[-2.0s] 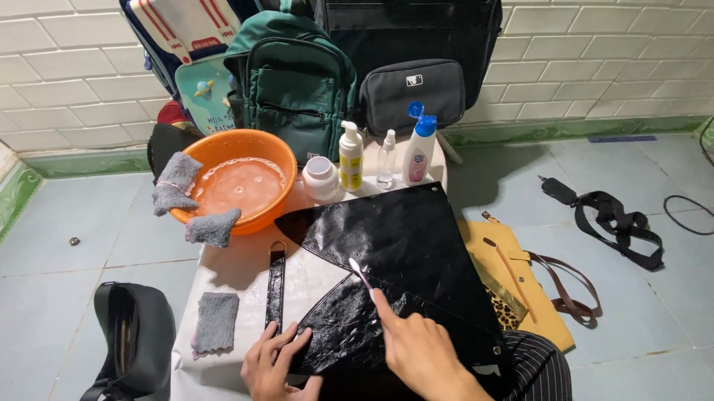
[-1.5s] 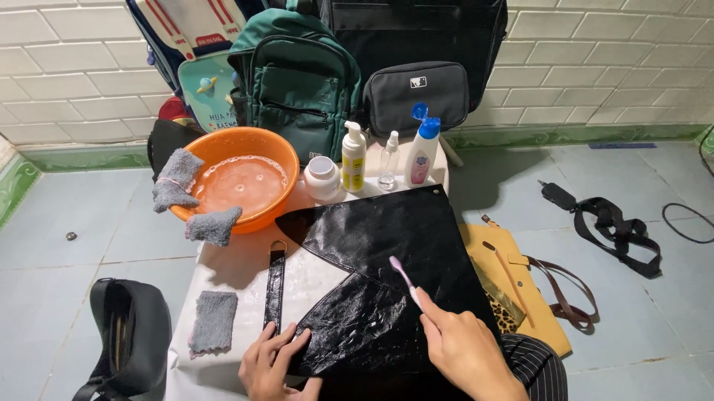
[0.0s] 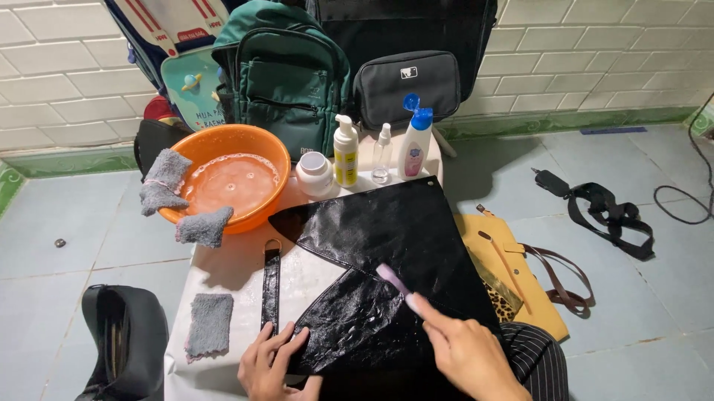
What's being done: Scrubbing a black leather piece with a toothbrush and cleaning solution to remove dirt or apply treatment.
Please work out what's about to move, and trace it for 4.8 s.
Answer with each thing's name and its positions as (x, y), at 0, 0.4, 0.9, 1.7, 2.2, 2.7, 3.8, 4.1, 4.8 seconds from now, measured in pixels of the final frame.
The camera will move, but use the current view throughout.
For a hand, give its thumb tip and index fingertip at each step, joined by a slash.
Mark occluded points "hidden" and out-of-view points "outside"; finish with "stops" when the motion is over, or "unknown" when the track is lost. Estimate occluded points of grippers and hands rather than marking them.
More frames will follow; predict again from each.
purple and white toothbrush: (409, 300) (423, 311) (407, 315) (474, 316) (469, 299) (454, 312) (490, 369) (465, 373) (428, 374)
left hand: (312, 375)/(308, 335) (311, 374)/(308, 334) (317, 372)/(308, 333) (299, 351)/(301, 334) (305, 356)/(299, 333) (320, 372)/(306, 331) stops
right hand: (438, 333)/(422, 300) (446, 345)/(433, 309) (427, 348)/(420, 311) (469, 354)/(464, 318) (472, 338)/(464, 305) (469, 348)/(457, 312) outside/(489, 365) outside/(465, 375) outside/(436, 368)

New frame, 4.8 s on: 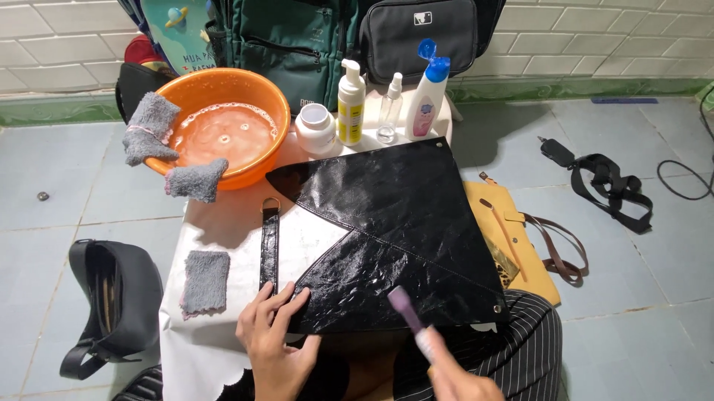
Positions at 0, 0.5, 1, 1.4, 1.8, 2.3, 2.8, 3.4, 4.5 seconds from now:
purple and white toothbrush: (424, 339) (378, 338) (422, 286) (424, 297) (445, 271) (451, 240) (392, 206) (383, 241) (405, 333)
right hand: (440, 374)/(433, 333) (408, 363)/(393, 313) (435, 319)/(428, 291) (451, 331)/(445, 296) (456, 314)/(453, 284) (457, 281)/(450, 249) (402, 241)/(393, 216) (397, 273)/(386, 252) (424, 345)/(403, 311)

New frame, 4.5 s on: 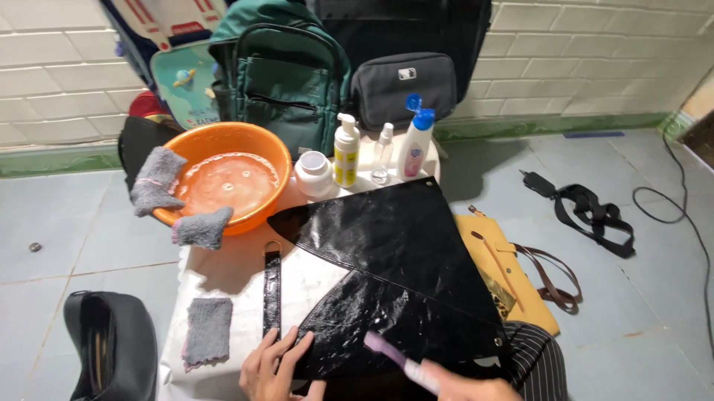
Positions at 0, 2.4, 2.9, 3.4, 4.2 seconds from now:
purple and white toothbrush: (414, 371) hidden hidden (436, 390) (435, 354)
left hand: (315, 381)/(312, 339) (314, 373)/(309, 336) (322, 370)/(313, 330) stops

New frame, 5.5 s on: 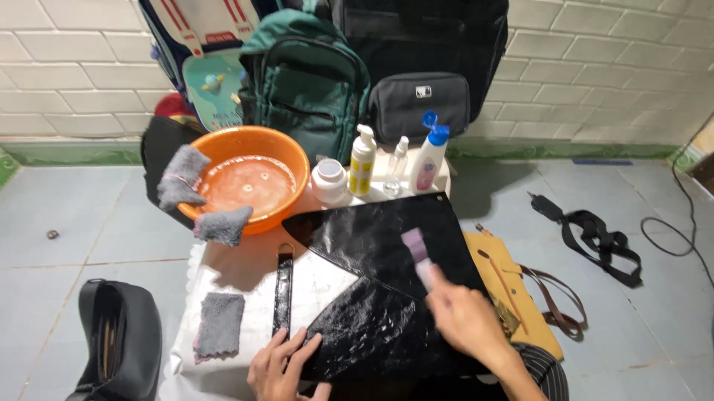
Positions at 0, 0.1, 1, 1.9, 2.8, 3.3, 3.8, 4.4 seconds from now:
purple and white toothbrush: (425, 271) (411, 263) (364, 247) (402, 237) (458, 222) (448, 232) (450, 227) (453, 254)
left hand: (318, 382)/(318, 340) (319, 380)/(318, 339) (333, 372)/(318, 336) (310, 349)/(319, 334) (302, 341)/(312, 328) (305, 337)/(312, 327) (297, 345)/(306, 331) (296, 347)/(307, 335)
right hand: (439, 294)/(432, 267) (429, 290)/(419, 269) (389, 261)/(381, 251) (412, 261)/(407, 240) (465, 246)/(461, 233) (452, 257)/(446, 243) (454, 257)/(447, 245) (465, 281)/(455, 264)

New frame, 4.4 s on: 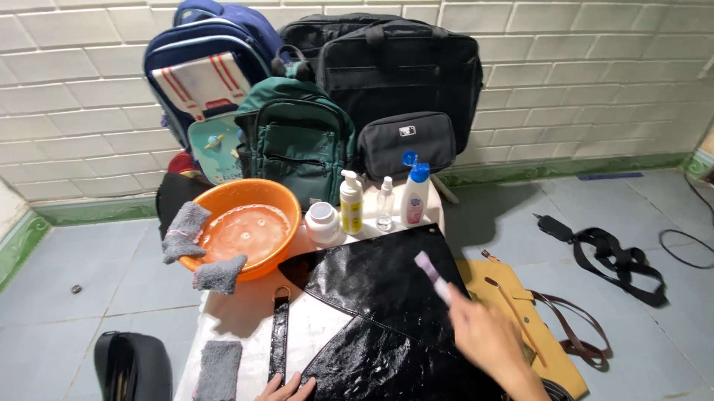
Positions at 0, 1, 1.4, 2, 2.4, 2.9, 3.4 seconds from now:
purple and white toothbrush: (442, 287) (477, 333) (418, 356) (487, 372) (466, 400) (428, 372) (380, 305)
left hand: (302, 390)/(312, 377) outside/(304, 375) outside/(307, 378) outside/(314, 380) outside/(318, 378) outside/(315, 378) outside/(312, 379)
right hand: (454, 315)/(445, 297) (490, 375)/(481, 343) (453, 378)/(435, 339) (477, 390)/(474, 358) (494, 387)/(503, 378) (459, 400)/(454, 366) (417, 347)/(412, 321)

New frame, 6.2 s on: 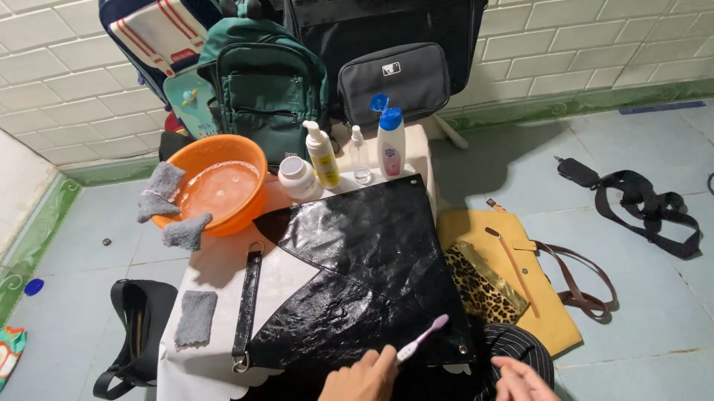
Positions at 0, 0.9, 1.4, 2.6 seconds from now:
purple and white toothbrush: (409, 349) (414, 323) (373, 239) (396, 247)
left hand: (392, 366)/(383, 363) (400, 342)/(391, 341) (362, 245)/(348, 248) (377, 249)/(368, 254)
right hand: (507, 372)/(497, 361) (508, 353)/(503, 341) (513, 352)/(509, 335) (484, 346)/(484, 340)

